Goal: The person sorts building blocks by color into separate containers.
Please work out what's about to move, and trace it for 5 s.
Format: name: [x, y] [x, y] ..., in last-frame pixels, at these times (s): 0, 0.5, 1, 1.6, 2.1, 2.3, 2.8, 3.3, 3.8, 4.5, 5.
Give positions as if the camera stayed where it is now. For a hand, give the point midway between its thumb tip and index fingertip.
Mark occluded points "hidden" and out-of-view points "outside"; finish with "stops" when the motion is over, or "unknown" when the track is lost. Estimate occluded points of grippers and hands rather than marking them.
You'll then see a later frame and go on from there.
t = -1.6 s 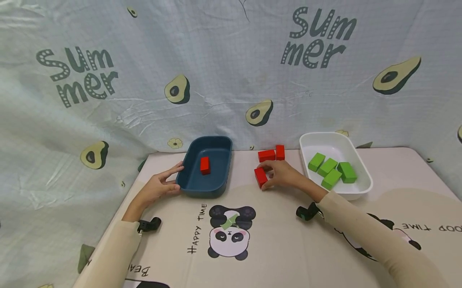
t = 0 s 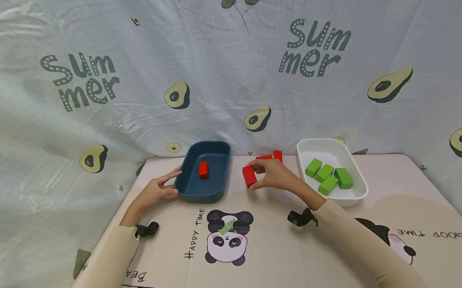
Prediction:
red block: [249, 177] [242, 175] [238, 173] [234, 172] [231, 170] [231, 171] [226, 171] [219, 168] [214, 165] [212, 161] [204, 159]
right hand: [245, 178] [237, 176] [234, 175] [229, 173] [227, 172] [227, 173] [220, 173] [214, 170] [209, 166] [207, 163] [200, 160]

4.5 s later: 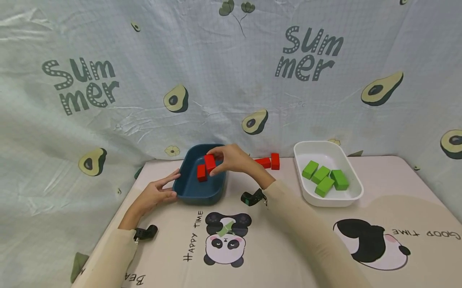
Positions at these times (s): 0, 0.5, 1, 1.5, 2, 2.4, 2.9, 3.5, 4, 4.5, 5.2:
red block: [210, 163] [203, 162] [200, 160] [204, 157] [204, 159] [204, 159] [207, 157] [210, 164] stops
right hand: [206, 165] [199, 163] [197, 160] [201, 160] [201, 161] [199, 162] [204, 161] [206, 166] [205, 157] [213, 161] [234, 161]

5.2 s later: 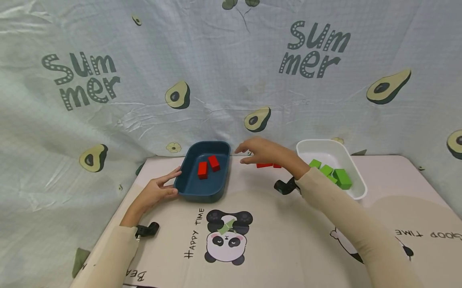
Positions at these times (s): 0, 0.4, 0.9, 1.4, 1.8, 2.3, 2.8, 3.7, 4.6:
right hand: [235, 159] [243, 159] [253, 159] [261, 157] [267, 156] [272, 159] [269, 159] [270, 163] [268, 173]

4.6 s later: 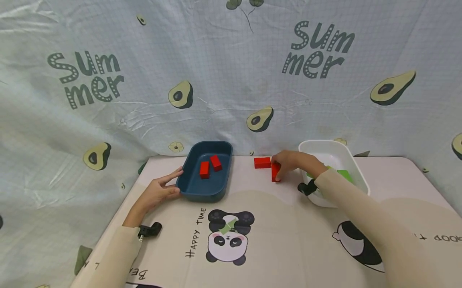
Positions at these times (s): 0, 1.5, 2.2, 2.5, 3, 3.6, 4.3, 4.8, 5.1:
red block: [276, 172] [270, 175] [267, 178] [268, 178] [270, 172] [267, 175] [262, 174] [259, 173] [257, 173]
right hand: [271, 173] [264, 176] [262, 177] [262, 177] [262, 172] [259, 173] [254, 173] [250, 172] [248, 172]

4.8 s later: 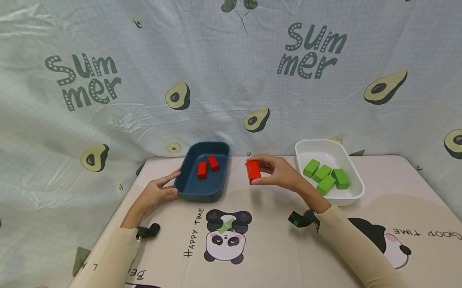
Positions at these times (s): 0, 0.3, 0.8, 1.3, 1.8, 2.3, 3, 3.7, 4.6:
red block: [253, 171] [251, 171] [245, 172] [237, 176] [231, 178] [226, 177] [221, 176] [218, 172] [210, 165]
right hand: [247, 172] [245, 172] [238, 173] [231, 177] [224, 178] [220, 178] [215, 177] [212, 174] [204, 167]

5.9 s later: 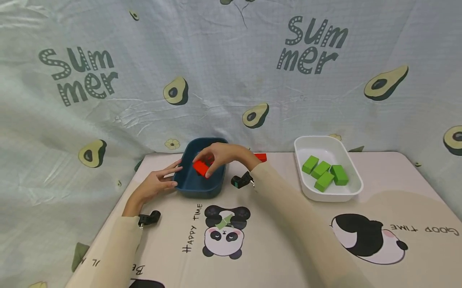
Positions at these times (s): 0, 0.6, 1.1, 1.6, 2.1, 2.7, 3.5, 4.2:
red block: [201, 169] [200, 172] [197, 179] [199, 183] stops
right hand: [196, 170] [195, 173] [194, 181] [196, 185] [197, 178] [212, 158] [249, 152] [254, 158]

